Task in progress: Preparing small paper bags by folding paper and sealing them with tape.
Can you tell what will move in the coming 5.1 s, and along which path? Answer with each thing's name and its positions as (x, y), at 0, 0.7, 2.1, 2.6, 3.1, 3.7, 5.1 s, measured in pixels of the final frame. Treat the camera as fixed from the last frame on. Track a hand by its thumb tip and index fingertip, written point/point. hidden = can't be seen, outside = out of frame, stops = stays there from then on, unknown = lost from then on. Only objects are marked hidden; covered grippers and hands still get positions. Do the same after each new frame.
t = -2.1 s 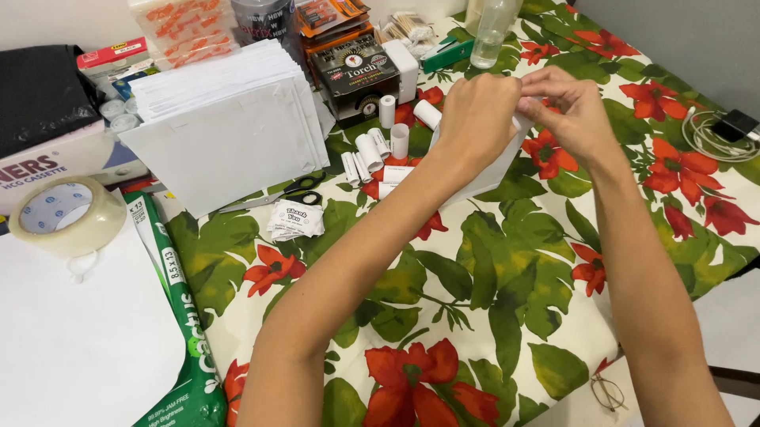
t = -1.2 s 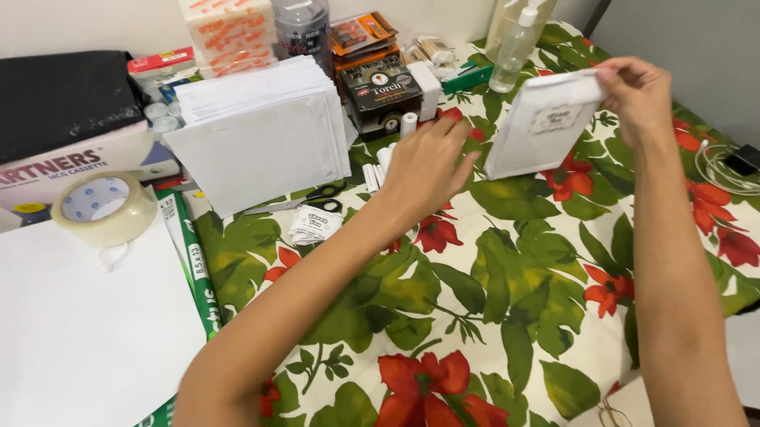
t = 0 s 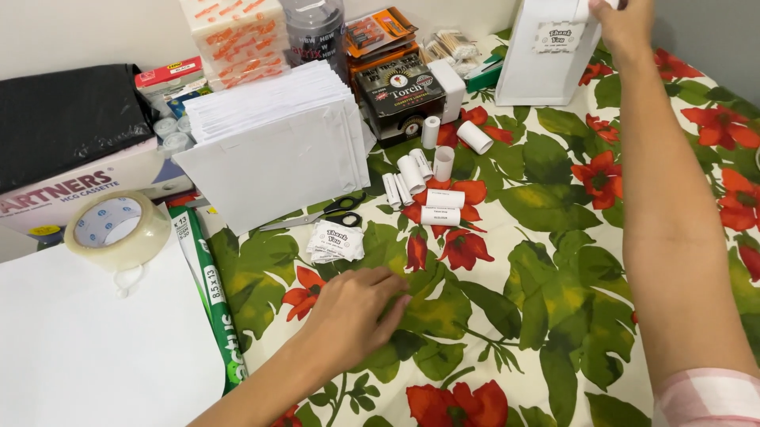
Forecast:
white paper bag with thank-you label: (546, 50) (546, 49) (573, 52) (568, 60) stops
green stapler: (484, 75) (484, 75) (484, 75) (484, 75) (502, 63) (474, 75) (476, 141)
left hand: (403, 296)/(404, 289) (401, 313)/(397, 311) (375, 334)/(377, 327) (375, 331)/(381, 323) (376, 343)/(382, 335) (373, 343)/(377, 339) (374, 344)/(370, 342)
right hand: outside (568, 20)/outside (608, 54)/(609, 34) (626, 53)/(667, 10) (493, 91)/(482, 56) (485, 90)/(494, 69) (446, 187)/(468, 211)

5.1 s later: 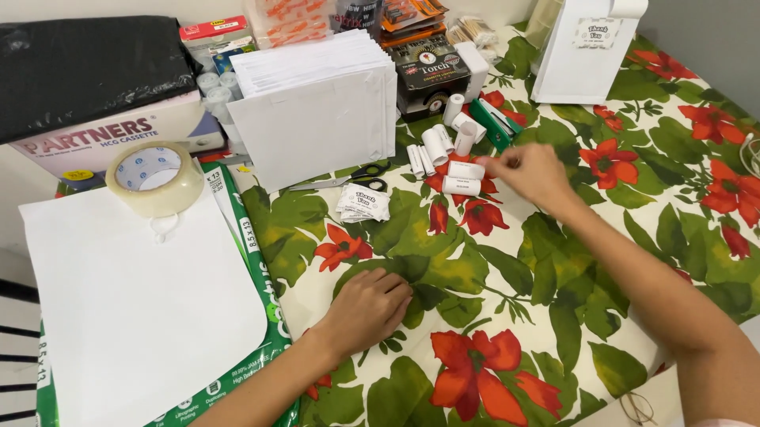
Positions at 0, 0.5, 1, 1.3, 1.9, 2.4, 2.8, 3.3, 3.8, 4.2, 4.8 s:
curled printed paper slip: (461, 186) (457, 188) (406, 238) (389, 242) (390, 245) (386, 241) (414, 268) (518, 216) (568, 32) (542, 53) (459, 58)
curled printed paper slip: (465, 171) (465, 171) (465, 171) (465, 171) (465, 171) (465, 171) (486, 237) (486, 215) (485, 191) stops
stack of clear tape rolls: (544, 21) (544, 21) (544, 21) (544, 21) (544, 21) (544, 21) (544, 21) (544, 21) (544, 21) outside outside
left hand: (408, 297)/(403, 296) (408, 290)/(406, 290) (401, 266)/(391, 223) (378, 255)/(378, 223) (378, 257)/(379, 223) (379, 256)/(378, 221) (411, 283)/(414, 249) (520, 236)/(532, 202) (570, 43)/(574, 7) (543, 58)/(551, 29) (464, 58)/(465, 29)
right hand: (478, 159)/(495, 183) (471, 189)/(473, 193) (419, 226)/(412, 222) (403, 256)/(396, 235) (405, 261)/(399, 241) (405, 259)/(391, 229) (490, 256)/(469, 218) (510, 197)/(495, 165) outside outside outside

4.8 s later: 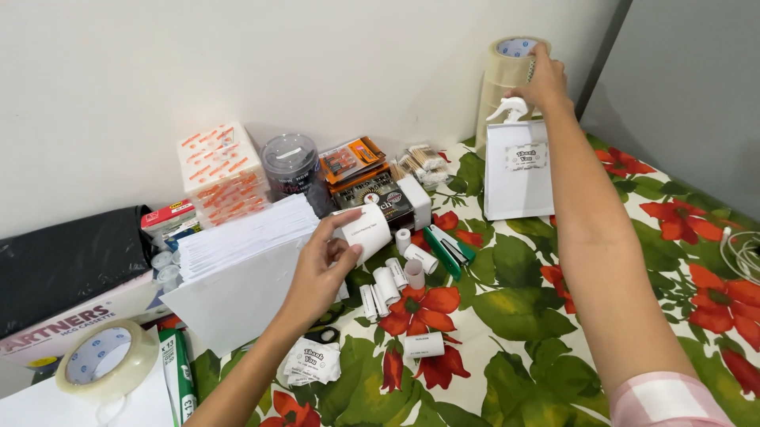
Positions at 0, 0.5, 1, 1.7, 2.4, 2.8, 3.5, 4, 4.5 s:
curled printed paper slip: (367, 231) (338, 246) (336, 250) (376, 256) (418, 240) (426, 273) outside outside outside
stack of clear tape rolls: (508, 93) (499, 96) (460, 117) (454, 133) (456, 130) (458, 130) (446, 197) (423, 326) outside
clear tape roll: (517, 59) (509, 63) (463, 74) (458, 88) (461, 84) (462, 84) (462, 129) (463, 221) (511, 377)
left hand: (359, 244)/(360, 213) (341, 254)/(344, 223) (341, 258)/(344, 226) (394, 252)/(399, 215) (424, 242)/(428, 208) (428, 272)/(433, 235) (431, 424)/(444, 394) outside/(316, 379) outside/(392, 362)
right hand: (502, 96)/(530, 56) (502, 103)/(526, 60) (465, 112)/(485, 72) (451, 117)/(475, 87) (452, 123)/(458, 91) (451, 123)/(452, 83) unknown

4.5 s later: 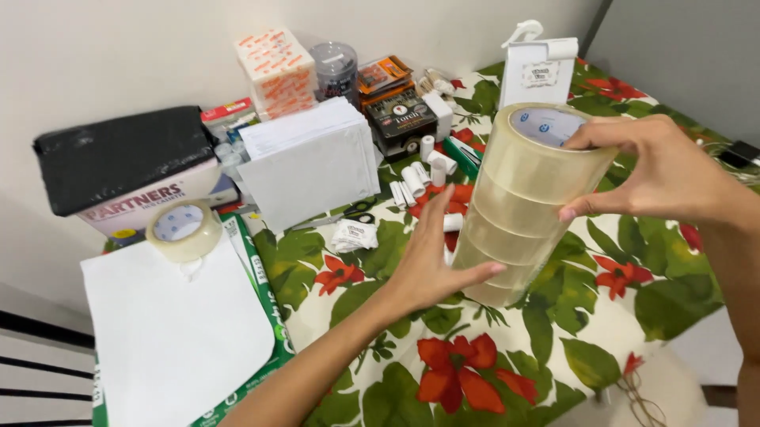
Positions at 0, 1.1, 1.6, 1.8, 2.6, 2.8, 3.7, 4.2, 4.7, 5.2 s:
stack of clear tape rolls: (525, 208) (401, 325) (401, 314) (398, 311) (389, 309) (383, 304) (384, 281) (385, 278) (384, 277) (382, 264)
clear tape roll: (552, 145) (394, 274) (397, 264) (395, 266) (385, 270) (378, 265) (382, 249) (382, 252) (380, 252) (382, 245)
left hand: (501, 269)/(451, 184) (432, 338)/(328, 258) (432, 329)/(332, 258) (422, 329)/(340, 252) (374, 349)/(370, 243) (353, 341)/(356, 248) (404, 309)/(359, 277) (400, 309)/(363, 275) (399, 309)/(363, 275) (448, 243)/(413, 269)
right hand: (565, 220)/(556, 171) (360, 321)/(405, 303) (353, 295)/(411, 297) (356, 311)/(403, 296) (444, 286)/(410, 250) (432, 292)/(410, 249) (421, 300)/(399, 193) (425, 294)/(420, 212) (419, 309)/(427, 296) (404, 307)/(399, 275)

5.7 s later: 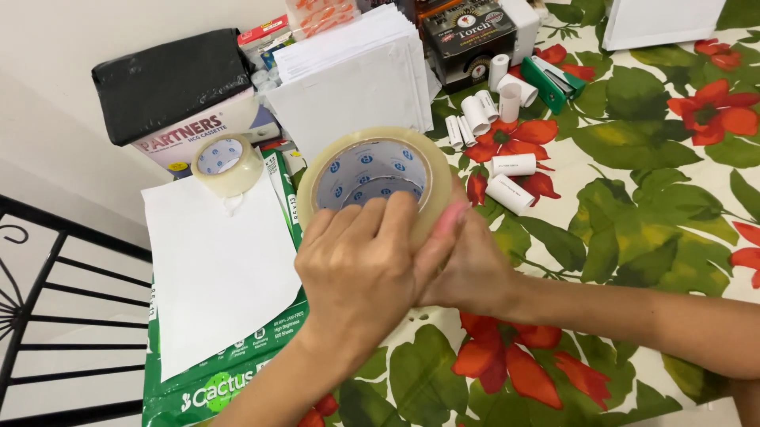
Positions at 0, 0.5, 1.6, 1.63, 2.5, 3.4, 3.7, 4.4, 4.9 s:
stack of clear tape rolls: (380, 213) (379, 252) (365, 235) (365, 235) (336, 240) (332, 244) (329, 246) (330, 242) (333, 238)
clear tape roll: (375, 190) (355, 210) (354, 202) (354, 202) (343, 201) (329, 206) (333, 207) (333, 207) (349, 206)
left hand: (464, 209)/(400, 234) (343, 241)/(340, 271) (344, 232)/(345, 255) (344, 232)/(345, 255) (242, 315)/(363, 212) (294, 277)/(319, 237) (311, 278)/(315, 235) (312, 286)/(314, 233) (345, 275)/(309, 237)
right hand: (398, 291)/(406, 191) (452, 201)/(423, 161) (439, 218)/(444, 203) (440, 218)/(445, 203) (433, 223)/(417, 180) (452, 184)/(469, 197) (452, 216)/(490, 217) (451, 183)/(456, 196) (446, 232)/(466, 230)

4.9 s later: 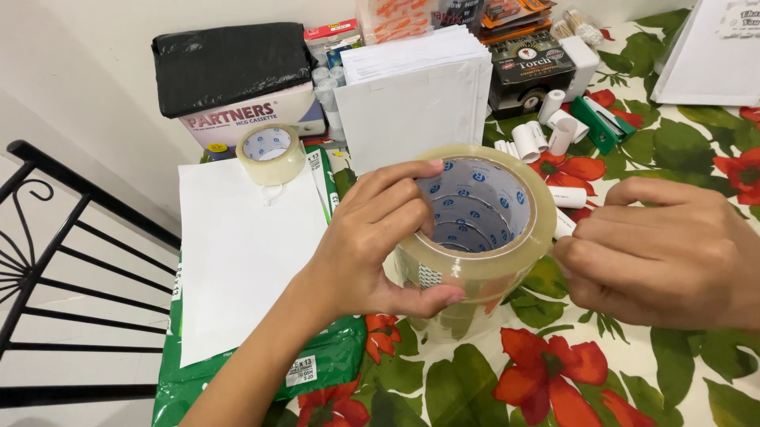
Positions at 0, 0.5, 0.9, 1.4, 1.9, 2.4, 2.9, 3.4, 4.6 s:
stack of clear tape rolls: (470, 247) (474, 250) (480, 251) (463, 239) (444, 277) (444, 277) (444, 277) (444, 277) (442, 267)
clear tape roll: (475, 216) (478, 212) (476, 209) (457, 177) (465, 186) (388, 133) (359, 134) (366, 136) (355, 118)
strip of clear plastic wrap: hidden (538, 299) (520, 315) (531, 290) (533, 333) (559, 302) (590, 297) (566, 280) (494, 294)
left hand: (464, 287)/(421, 243) (465, 287)/(423, 239) (464, 282)/(426, 239) (480, 245)/(412, 206) (487, 257)/(422, 214) (337, 139)/(328, 183) (284, 133)/(331, 109) (295, 135)/(338, 117) (266, 123)/(314, 123)
right hand: (558, 257)/(578, 257) (559, 319)/(584, 319) (536, 370)/(552, 372) (606, 365)/(615, 358) (601, 404)/(598, 404) (631, 372)/(630, 369) (670, 339)/(687, 310) (650, 289)/(663, 256) (425, 187)/(416, 189)

